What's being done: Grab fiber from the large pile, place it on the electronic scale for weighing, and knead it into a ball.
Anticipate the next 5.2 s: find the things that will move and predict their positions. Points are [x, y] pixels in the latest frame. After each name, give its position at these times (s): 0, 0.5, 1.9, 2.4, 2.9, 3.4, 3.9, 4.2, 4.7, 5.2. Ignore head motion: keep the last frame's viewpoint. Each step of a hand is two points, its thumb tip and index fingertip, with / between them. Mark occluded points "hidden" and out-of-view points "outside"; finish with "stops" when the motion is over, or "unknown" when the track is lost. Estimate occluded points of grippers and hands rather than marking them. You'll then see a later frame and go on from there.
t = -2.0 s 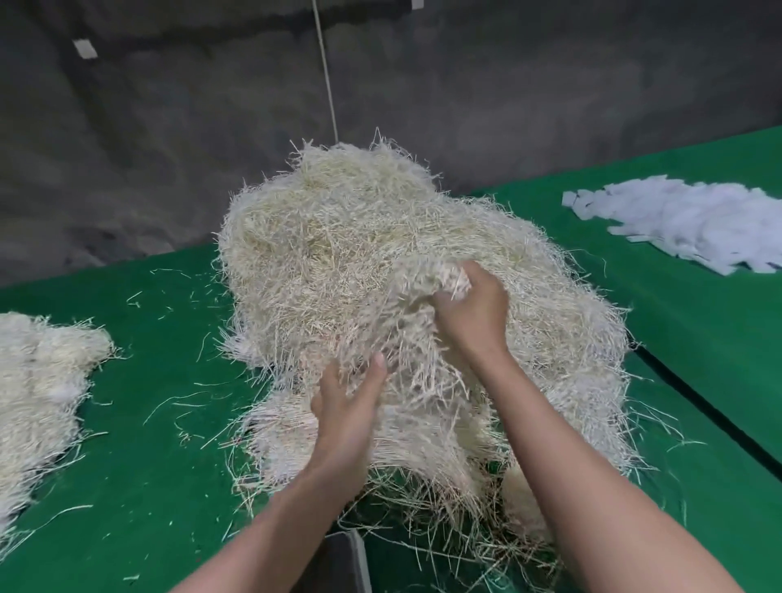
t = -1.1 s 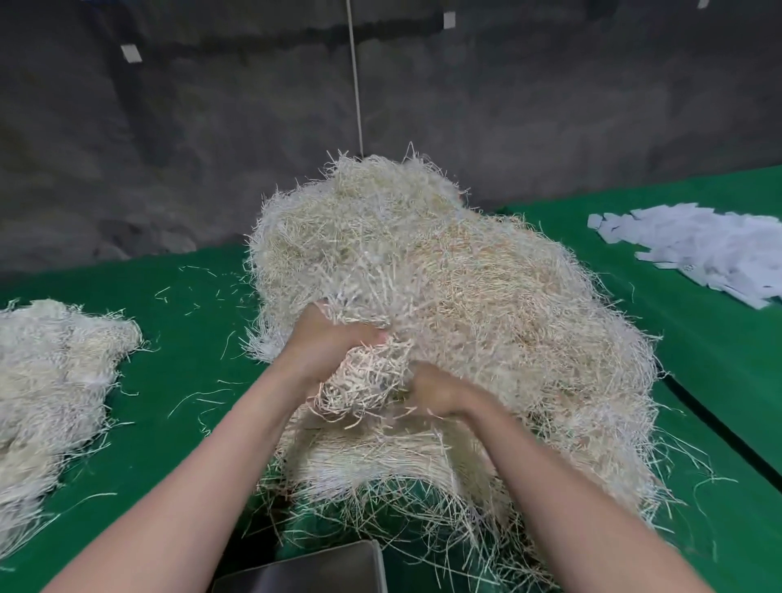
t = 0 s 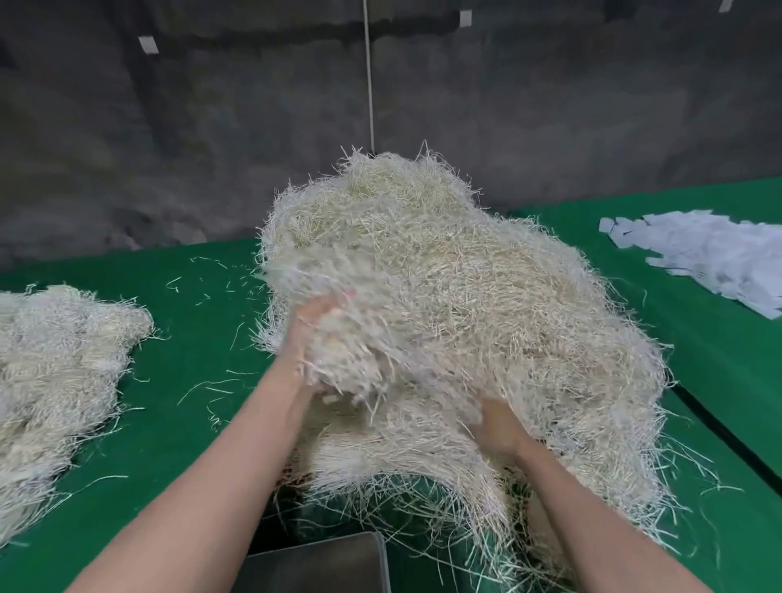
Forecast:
clump of pale straw fiber: [348, 336] [332, 328] [322, 389] [310, 328] [276, 309] [280, 285] [302, 287] [312, 318] [336, 387] [280, 315]
left hand: [359, 300]/[358, 296] [363, 295]/[359, 276] [285, 389]/[305, 346] [276, 333]/[295, 291] [295, 305]/[245, 290] [278, 277]/[228, 286] [301, 267]/[309, 276] [316, 325]/[292, 274] [349, 376]/[340, 358] [283, 293]/[293, 295]
right hand: [459, 425]/[462, 399] [375, 380]/[354, 382] [400, 411]/[415, 408] [348, 342]/[350, 233] [320, 373]/[319, 369] [421, 427]/[423, 431] [322, 362]/[344, 282] [308, 376]/[311, 383] [349, 334]/[344, 336] [393, 415]/[395, 422]

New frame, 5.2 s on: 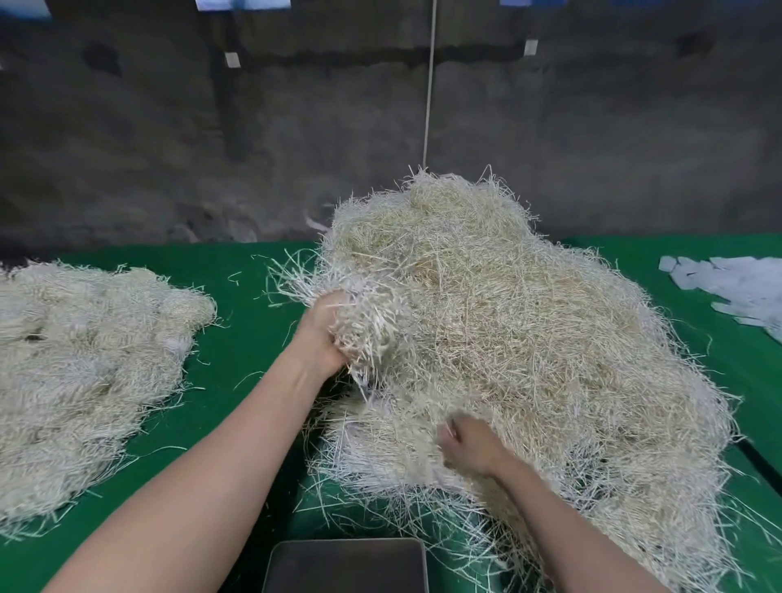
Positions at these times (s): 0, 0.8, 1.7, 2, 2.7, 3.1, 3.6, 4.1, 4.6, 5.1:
clump of pale straw fiber: [357, 318] [336, 438] outside outside outside outside outside stops
left hand: [357, 297]/[367, 300] [310, 458]/[275, 405] outside/[310, 509] outside/[339, 528] outside/[342, 538] outside/[318, 531] outside/[298, 505] outside/[280, 491] outside/[299, 501] outside/[320, 497]
right hand: [440, 427]/[442, 435] [371, 458]/[364, 383] outside/[361, 526] outside/[354, 545] outside/[327, 548] outside/[327, 542] outside/[322, 527] [341, 591]/[339, 497] outside/[339, 507] outside/[309, 520]

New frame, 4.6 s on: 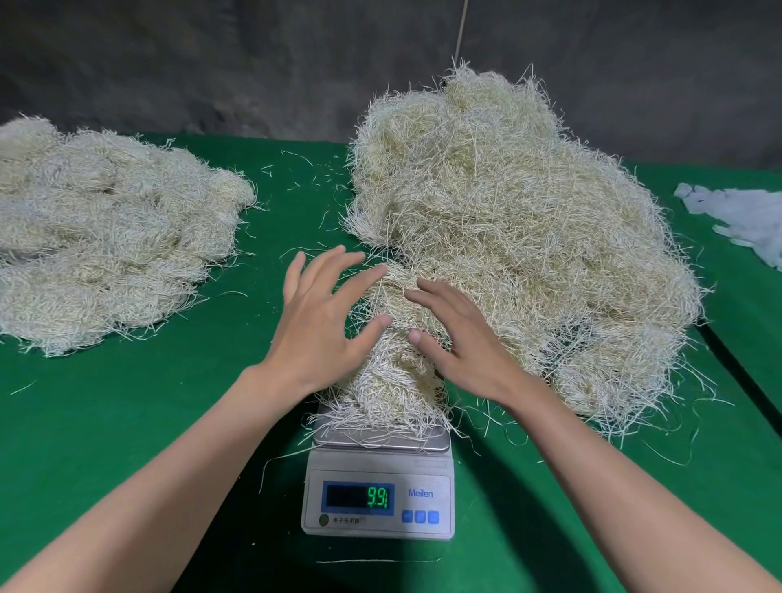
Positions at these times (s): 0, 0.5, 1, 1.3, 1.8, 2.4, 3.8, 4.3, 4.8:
clump of pale straw fiber: [386, 388] [386, 388] [383, 365] [379, 297] [382, 275] [431, 277] [407, 265] [425, 289] [427, 267]
left hand: [390, 313]/[383, 267] [389, 340]/[387, 283] [383, 332]/[348, 300] [357, 241]/[405, 275] [379, 255]/[393, 258] [419, 248]/[411, 247] [394, 238]/[405, 253] [411, 245]/[404, 265] [401, 245]/[427, 262]
right hand: [408, 331]/[403, 287] [372, 405]/[373, 308] [393, 374]/[372, 327] [392, 325]/[363, 277] [386, 253]/[390, 217] [436, 260]/[425, 267] [407, 258]/[407, 276] [442, 258]/[443, 247] [433, 239]/[439, 246]

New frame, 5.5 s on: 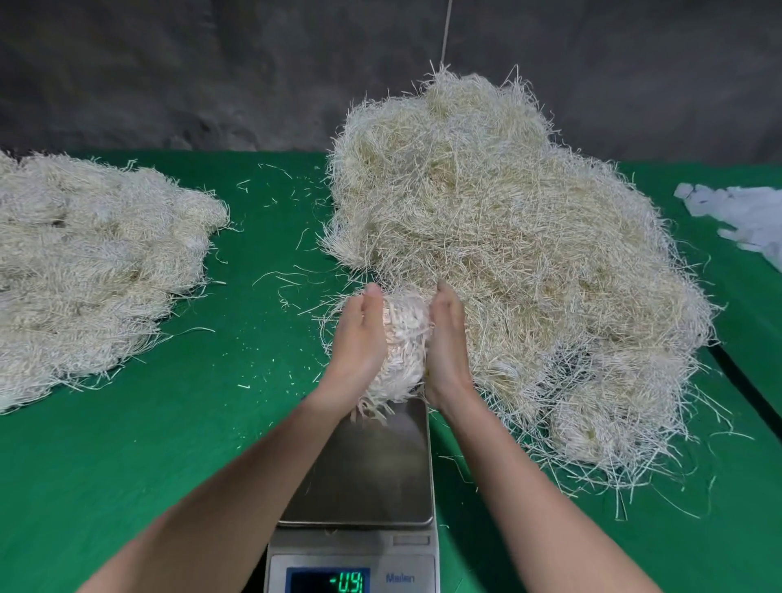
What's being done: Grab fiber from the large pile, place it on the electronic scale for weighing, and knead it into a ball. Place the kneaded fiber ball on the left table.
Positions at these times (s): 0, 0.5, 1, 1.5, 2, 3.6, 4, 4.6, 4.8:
clump of pale straw fiber: [401, 346] [388, 334] [394, 356] [386, 345] [395, 336] hidden hidden [139, 255] [139, 255]
left hand: [371, 277]/[385, 294] [369, 289]/[381, 316] [400, 284]/[395, 313] [362, 304]/[376, 324] [385, 334]/[371, 297] unknown
right hand: [423, 294]/[420, 279] [392, 304]/[393, 314] [414, 286]/[407, 273] [393, 325]/[402, 319] [406, 295]/[430, 301] unknown

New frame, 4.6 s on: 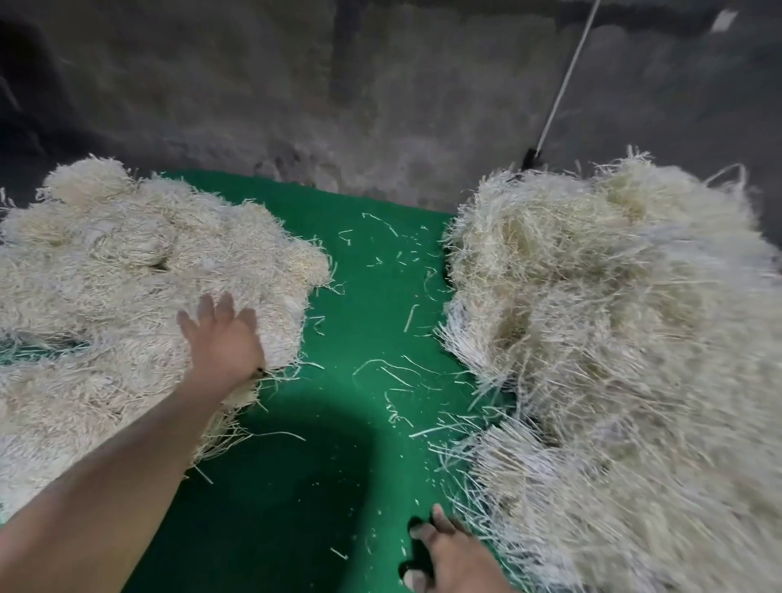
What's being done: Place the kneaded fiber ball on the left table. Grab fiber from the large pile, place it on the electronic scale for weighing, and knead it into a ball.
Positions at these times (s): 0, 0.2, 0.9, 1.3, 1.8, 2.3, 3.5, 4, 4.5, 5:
clump of pale straw fiber: hidden hidden hidden hidden outside outside [776, 430] outside outside outside

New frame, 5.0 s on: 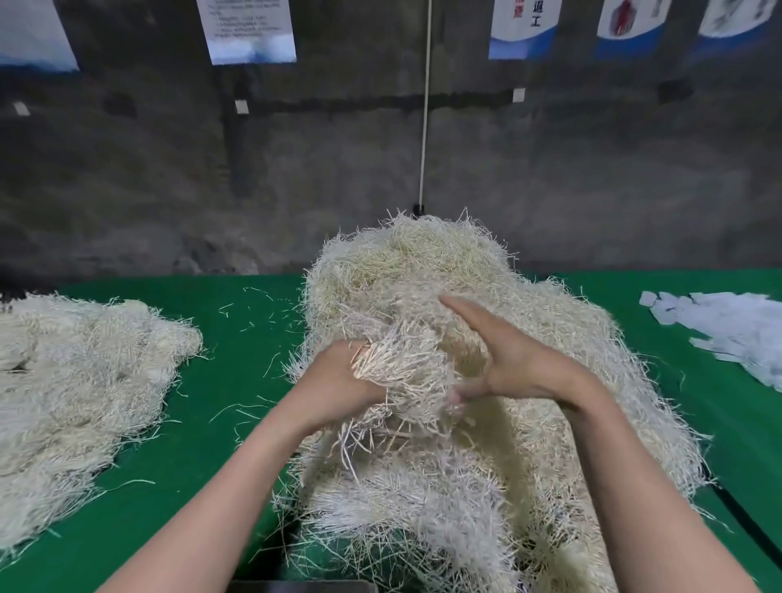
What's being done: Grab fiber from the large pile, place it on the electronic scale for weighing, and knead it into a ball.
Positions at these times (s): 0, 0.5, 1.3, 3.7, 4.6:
clump of pale straw fiber: [401, 373] [388, 347] [374, 334] [346, 290] [348, 319]
left hand: [380, 391]/[375, 336] [386, 347]/[364, 302] [380, 334]/[364, 320] [361, 302]/[352, 281] [358, 309]/[343, 305]
right hand: [444, 395]/[437, 288] [416, 340]/[402, 302] [435, 388]/[418, 313] [385, 403]/[378, 381] [410, 430]/[417, 391]

